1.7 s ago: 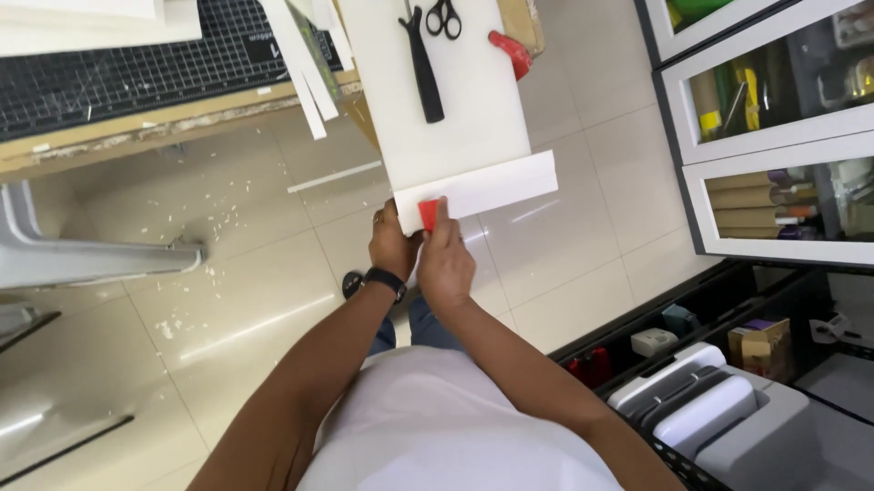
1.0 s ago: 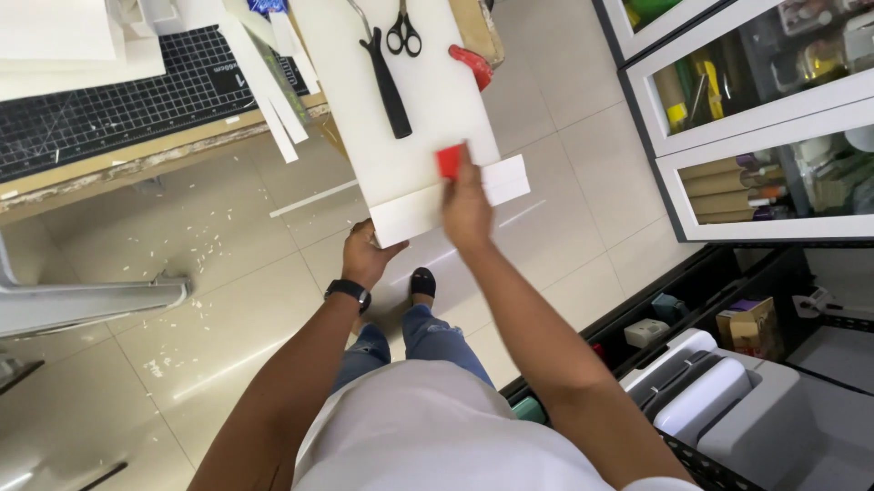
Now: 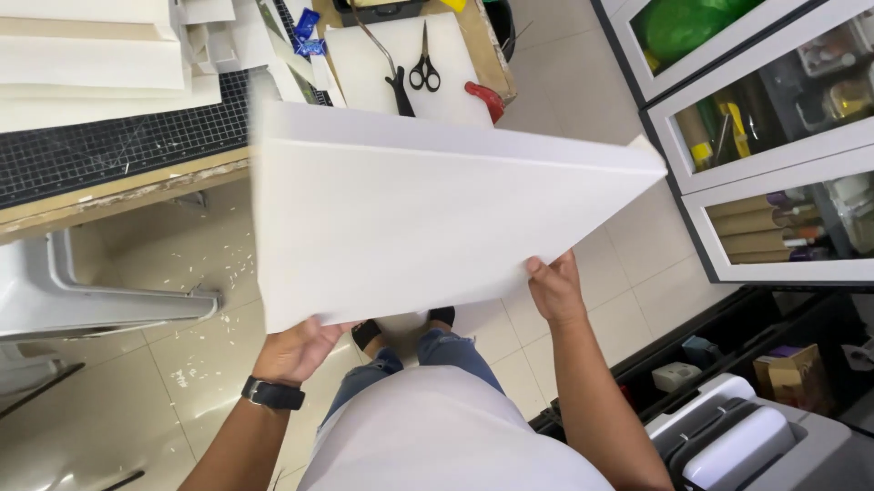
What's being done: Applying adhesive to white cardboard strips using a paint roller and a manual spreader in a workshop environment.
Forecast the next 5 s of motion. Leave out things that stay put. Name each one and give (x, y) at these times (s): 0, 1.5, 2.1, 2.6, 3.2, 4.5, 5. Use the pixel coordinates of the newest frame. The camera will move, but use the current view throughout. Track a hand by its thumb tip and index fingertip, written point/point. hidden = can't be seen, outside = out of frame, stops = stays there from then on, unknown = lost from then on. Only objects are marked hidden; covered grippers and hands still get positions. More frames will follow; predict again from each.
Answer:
white folded cardboard panel: (430, 218) (452, 235) (475, 220) (487, 208) (485, 206) (474, 224) (476, 226)
left hand: (322, 322)/(321, 264) (481, 212)/(431, 240) (478, 198)/(443, 226) (493, 193)/(459, 209) (491, 200)/(477, 203) (483, 220)/(458, 222) (480, 228)/(455, 248)
right hand: (524, 256)/(545, 208) (499, 234)/(474, 222) (469, 159)/(455, 150) outside outside outside outside

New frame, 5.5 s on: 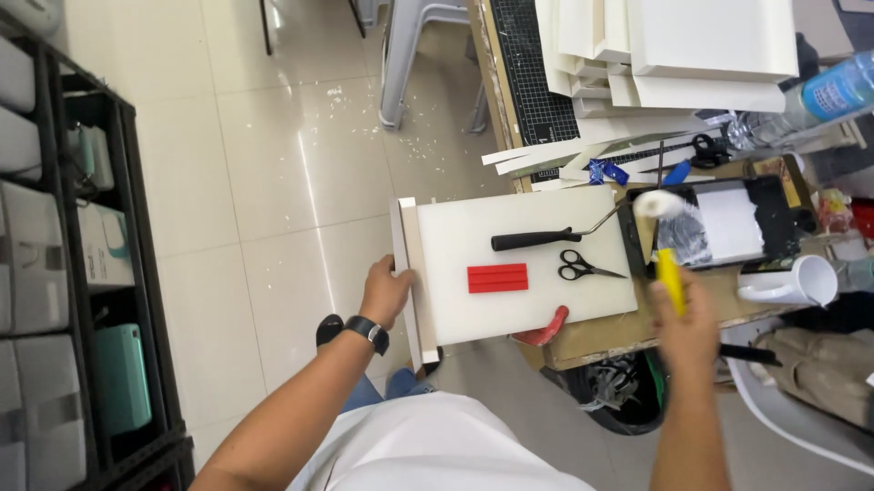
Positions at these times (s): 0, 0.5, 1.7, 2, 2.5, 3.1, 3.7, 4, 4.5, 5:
white folded cardboard panel: (414, 284) (397, 280) (400, 276) (397, 276) (396, 276) (396, 278) (385, 276) (386, 275) stops
yellow-handled paint roller: (665, 256) (426, 357) (402, 402) (384, 383) (364, 334) (340, 283) (340, 203) (337, 201) (348, 192) (307, 253)
left hand: (409, 269)/(388, 255) (401, 270)/(399, 265) (401, 268)/(400, 261) (400, 267)/(400, 261) (394, 267)/(400, 264) stops
right hand: (658, 284)/(669, 274) (446, 402)/(442, 373) (430, 449)/(437, 421) (419, 423)/(425, 398) (408, 393)/(416, 363) (404, 340)/(414, 318) (391, 248)/(403, 228) (392, 246)/(403, 226) (408, 241)/(419, 220) (399, 323)/(408, 298)

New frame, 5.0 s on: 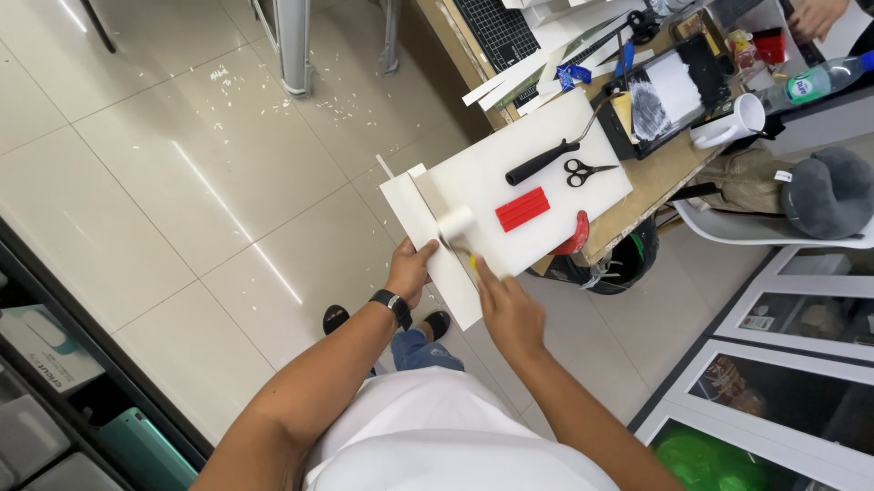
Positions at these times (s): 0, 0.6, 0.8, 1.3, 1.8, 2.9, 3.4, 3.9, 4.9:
red plastic spreader: (522, 209) (522, 209) (522, 209) (522, 209) (522, 209) (543, 198) (411, 263) (435, 244) (488, 295)
white folded cardboard panel: (436, 245) (437, 245) (434, 243) (436, 241) (444, 239) (458, 208) (461, 229) (463, 227) (459, 218)
yellow-handled paint roller: (471, 258) (505, 313) (477, 269) (516, 320) (651, 204) (637, 164) stops
left hand: (435, 240)/(435, 235) (436, 239)/(434, 233) (435, 239)/(431, 231) (435, 239)/(433, 231) (447, 240)/(438, 231) (456, 232)/(473, 226) (462, 237)/(469, 228) (465, 232)/(468, 225) (421, 223)/(464, 223)
right hand: (482, 285)/(479, 260) (516, 342)/(510, 317) (487, 294)/(484, 271) (528, 346)/(522, 324) (648, 229)/(661, 208) (537, 204)/(557, 197) (445, 249)/(421, 248) (475, 239)/(439, 230) (490, 281)/(502, 294)

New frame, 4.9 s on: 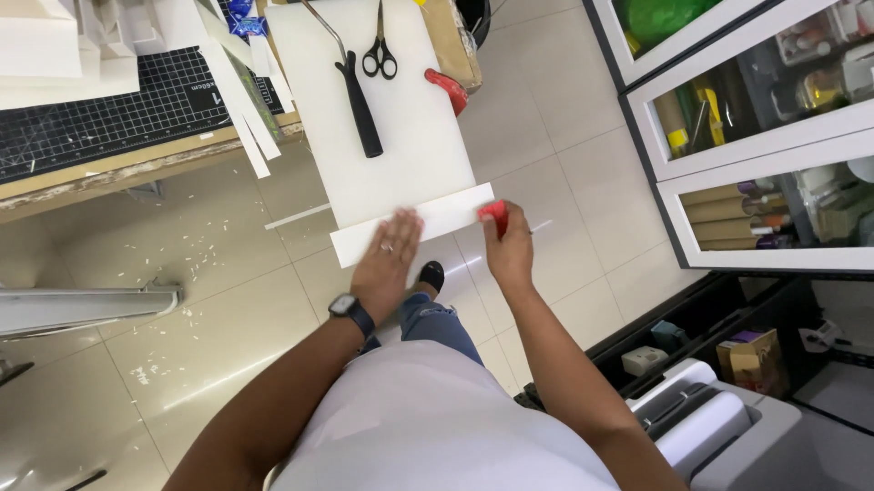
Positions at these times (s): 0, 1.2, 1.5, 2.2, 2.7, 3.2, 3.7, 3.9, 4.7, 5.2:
red plastic spreader: (494, 217) (474, 208) (430, 223) (381, 232) (349, 246) (349, 256) (347, 264) (337, 250) (372, 237) (357, 250)
left hand: (408, 265)/(420, 223) (394, 252)/(408, 210) (395, 252)/(389, 202) (376, 260)/(326, 223) (368, 267)/(337, 229) (377, 259)/(344, 228) (376, 257)/(343, 224) (371, 260)/(344, 229) (380, 258)/(357, 230) (376, 260)/(359, 240)
right hand: (486, 217)/(499, 205) (478, 223)/(485, 194) (435, 235)/(440, 203) (389, 249)/(390, 215) (361, 258)/(351, 223) (367, 260)/(341, 243) (359, 267)/(343, 257) (352, 253)/(328, 236) (383, 252)/(380, 237) (377, 261)/(361, 234)

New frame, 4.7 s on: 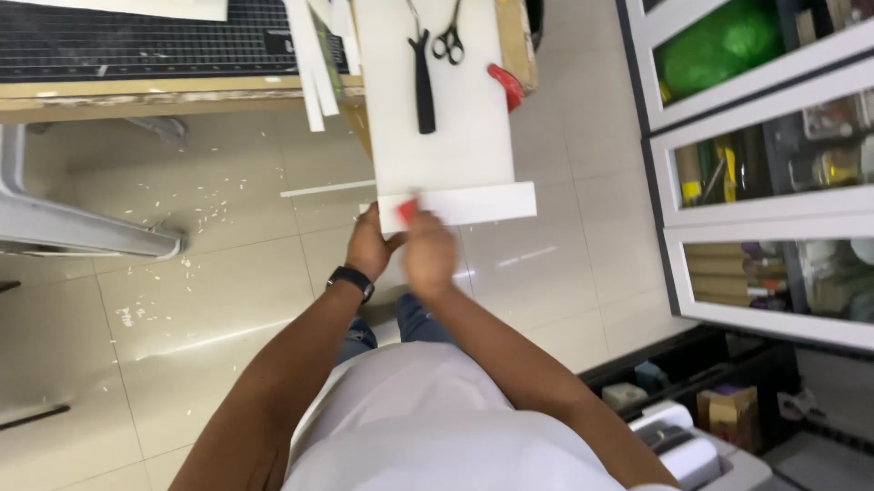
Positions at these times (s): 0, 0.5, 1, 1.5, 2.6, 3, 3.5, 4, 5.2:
red plastic spreader: (407, 211) (396, 218) (436, 210) (501, 202) (528, 205) (511, 193) (517, 203) (519, 209) (438, 193)
white folded cardboard panel: (457, 206) (458, 207) (443, 208) (434, 210) (450, 212) (449, 212) (450, 212) (450, 211) (445, 207)
left hand: (414, 231)/(397, 200) (409, 233)/(396, 210) (403, 238)/(381, 218) (402, 239)/(380, 223) (486, 224)/(490, 211) (488, 223)/(491, 210) (476, 226)/(474, 206) (475, 226)/(473, 205) (438, 226)/(366, 195)
right hand: (415, 228)/(415, 213) (411, 233)/(403, 203) (443, 234)/(436, 202) (509, 228)/(510, 195) (540, 210)/(526, 193) (524, 196)/(505, 179) (531, 206)/(511, 191) (532, 215)/(516, 200) (449, 202)/(432, 168)

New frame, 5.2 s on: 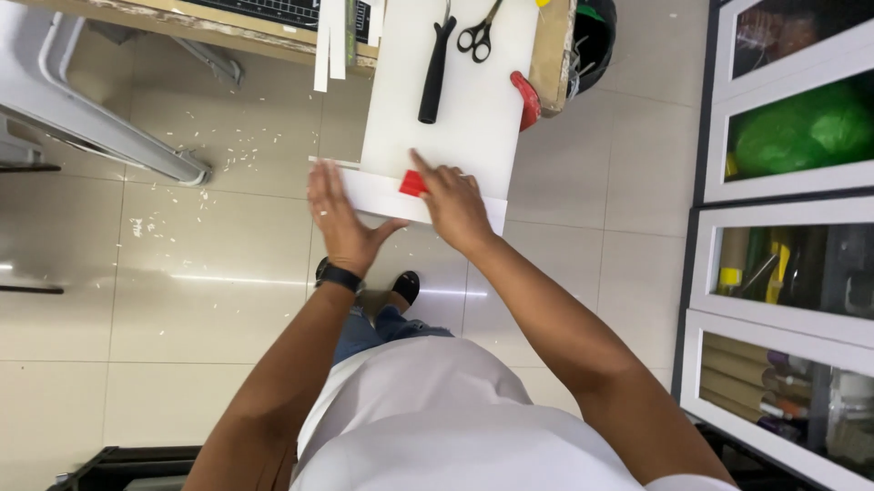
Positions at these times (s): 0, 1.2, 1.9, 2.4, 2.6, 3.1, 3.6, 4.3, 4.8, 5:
red plastic spreader: (414, 184) (379, 179) (352, 201) (423, 194) (396, 191) (368, 182) (362, 176) (490, 228) (366, 197) (408, 206)
white folded cardboard panel: (414, 199) (436, 209) (438, 210) (430, 206) (431, 208) (437, 207) (438, 209) (429, 204) stops
left hand: (405, 218)/(332, 161) (408, 223)/(362, 182) (399, 220)/(361, 185) (402, 222)/(362, 184) (403, 222)/(362, 184) (400, 218)/(366, 183) (397, 218)/(365, 183) (371, 217)/(364, 185) (367, 215)/(362, 188) (374, 214)/(362, 189)
right hand: (424, 197)/(413, 156) (391, 191)/(376, 161) (369, 206)/(349, 186) (434, 205)/(423, 179) (408, 199)/(397, 176) (381, 192)/(369, 168) (376, 189)/(362, 157) (480, 239)/(510, 222) (361, 214)/(384, 190) (401, 221)/(428, 200)

